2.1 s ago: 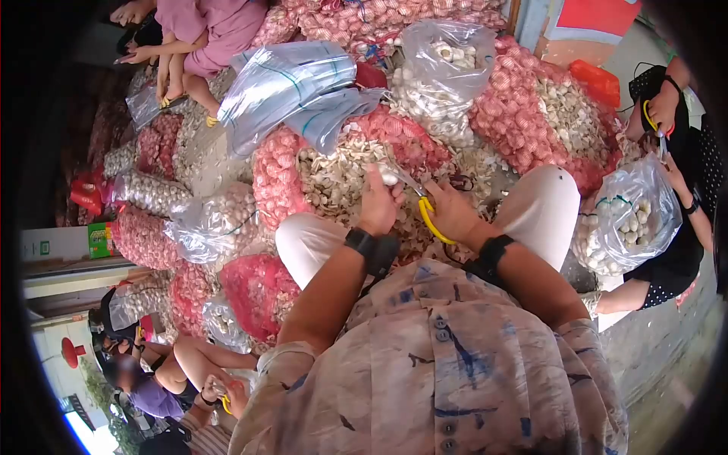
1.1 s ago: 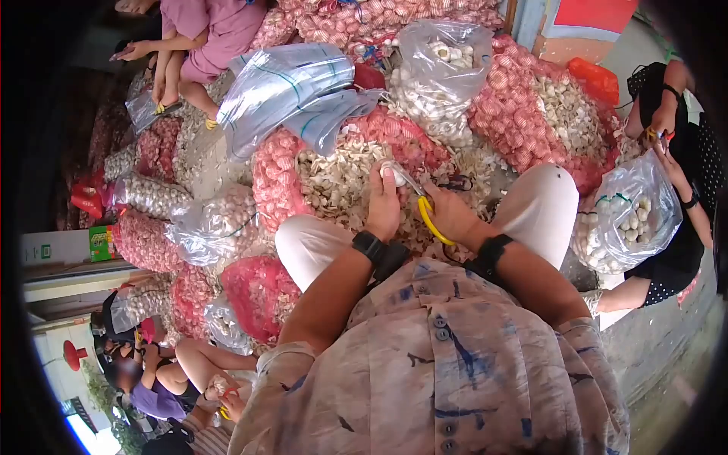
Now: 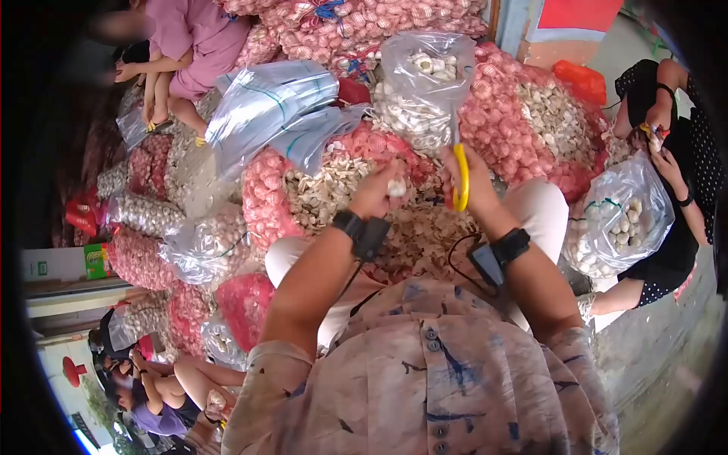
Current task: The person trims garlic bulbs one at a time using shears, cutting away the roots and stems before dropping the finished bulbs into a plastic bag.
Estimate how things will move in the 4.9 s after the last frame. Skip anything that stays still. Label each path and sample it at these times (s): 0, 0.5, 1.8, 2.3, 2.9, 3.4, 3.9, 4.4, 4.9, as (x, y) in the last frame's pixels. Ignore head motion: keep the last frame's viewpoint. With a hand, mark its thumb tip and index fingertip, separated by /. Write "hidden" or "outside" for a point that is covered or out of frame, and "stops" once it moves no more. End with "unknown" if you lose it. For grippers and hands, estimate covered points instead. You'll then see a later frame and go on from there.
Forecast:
yellow and red handled shears: (458, 154) (470, 125) (486, 120) (448, 138) (423, 145) (419, 152) (418, 154) (420, 197) (414, 232)
trimmed white garlic bulb: (396, 188) (417, 109) hidden hidden hidden hidden hidden hidden hidden
white garlic bulb: hidden hidden hidden hidden hidden hidden hidden (376, 223) (381, 238)
left hand: (393, 160)/(400, 171) (431, 120)/(427, 101) (408, 87)/(411, 90) (389, 272)/(383, 265) (395, 270)/(393, 266) (382, 268)/(376, 261) (379, 254)/(375, 253) (371, 206)/(382, 192) (383, 224)/(381, 207)
right hand: (444, 151)/(442, 158) (455, 131)/(459, 126) (471, 118)/(467, 124) (436, 136)/(437, 144) (412, 148)/(413, 151) (407, 160)/(408, 159) (405, 168)/(408, 158) (416, 212)/(419, 185) (420, 241)/(415, 215)

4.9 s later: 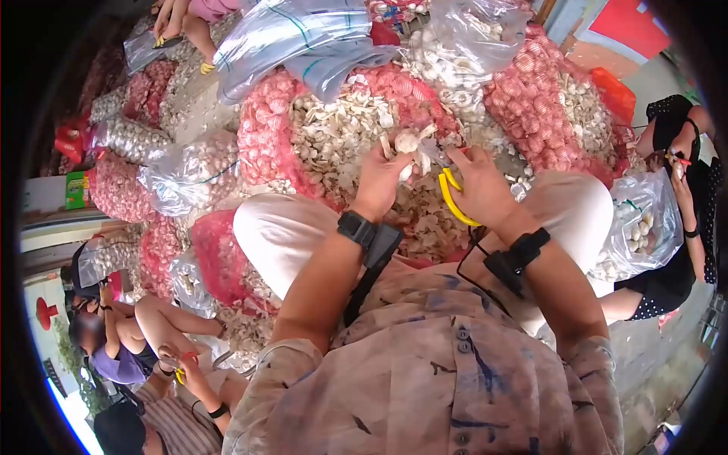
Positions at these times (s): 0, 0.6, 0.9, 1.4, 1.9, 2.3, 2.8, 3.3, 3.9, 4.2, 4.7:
yellow and red handled shears: (445, 172) (448, 168) (443, 157) (479, 129) (460, 145) (437, 173) (434, 173) (456, 144) (457, 146) (448, 152) (443, 151)
white garlic bulb: (405, 171) (404, 177) (430, 174) (430, 166) (407, 148) (405, 147) (401, 147) (419, 150) (427, 155) stops
papery beige garlic bulb: (406, 142) (407, 154) (408, 166) (410, 184) (404, 173) (402, 173) (399, 171) (410, 178) (417, 181) (415, 170) (417, 169)
left hand: (413, 152)/(411, 136) (415, 158)/(409, 141) (436, 190)/(433, 156) (401, 155)/(426, 162) (406, 154)/(409, 139) (408, 152)/(406, 138) (403, 150)/(403, 140) (417, 159)/(418, 140) (429, 162)/(429, 150) (434, 168)/(431, 152) (433, 172)/(435, 151)
right hand: (450, 184)/(451, 153) (449, 179)/(450, 164) (427, 172)/(436, 147) (457, 144)/(462, 125) (455, 168)/(457, 141) (441, 183)/(441, 158) (438, 181)/(437, 156) (438, 161)/(447, 136) (441, 154)/(450, 137) (441, 160)/(449, 139) (438, 160)/(443, 138)

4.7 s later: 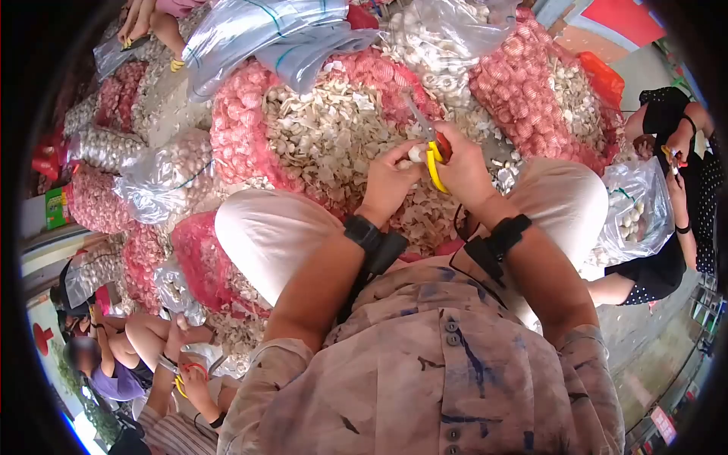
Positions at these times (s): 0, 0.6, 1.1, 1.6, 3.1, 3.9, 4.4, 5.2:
yellow and red handled shears: (433, 144) (438, 142) (434, 148) (441, 140) stops
papery beige garlic bulb: (404, 164) (405, 166) (405, 169) (405, 182) (400, 165) (404, 168) (401, 166) (406, 181)
left hand: (421, 167)/(423, 143) (425, 174)/(423, 155) (423, 168)/(414, 145) (410, 154)/(426, 151) (419, 162)/(414, 138) (422, 166)/(419, 139) (419, 160)/(409, 140) (413, 156)/(418, 149)

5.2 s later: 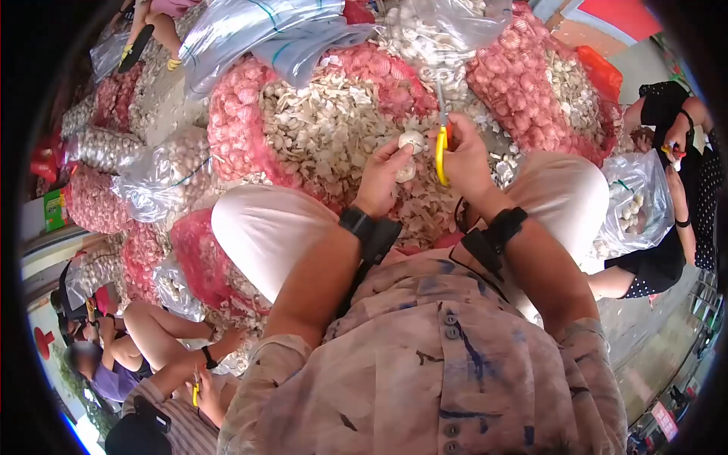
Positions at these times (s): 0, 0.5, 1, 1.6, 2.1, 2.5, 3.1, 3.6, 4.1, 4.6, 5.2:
yellow and red handled shears: (442, 131) (428, 141) (439, 133) (433, 135) (445, 130) (432, 143) (442, 134) (442, 137) (434, 144) (435, 140) (449, 134)
papery beige garlic bulb: (404, 172) (405, 173) (405, 170) (401, 156) (401, 168) (399, 157) (400, 166) (404, 172) (402, 161) (401, 160) (390, 156)
left hand: (410, 147)/(416, 140) (418, 154)/(417, 147) (416, 150)/(412, 133) (418, 160)/(417, 135) (410, 151)/(410, 132) (418, 160)/(414, 139) (411, 151)/(408, 132) (409, 147)/(415, 137) (425, 161)/(423, 140) (422, 161)/(418, 138) (412, 159)/(408, 140)

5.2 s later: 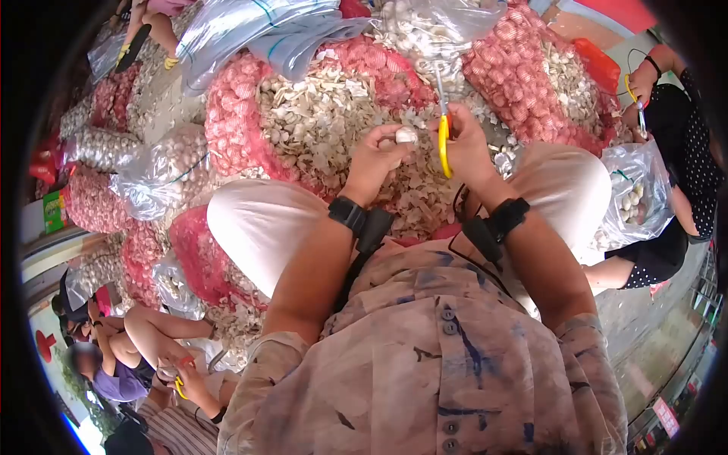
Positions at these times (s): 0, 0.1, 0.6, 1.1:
yellow and red handled shears: (445, 122) (435, 129) (429, 136) (426, 137)
right hand: (430, 130)/(438, 109) (424, 136)/(432, 116) (419, 144)/(427, 122) (416, 147)/(424, 127)

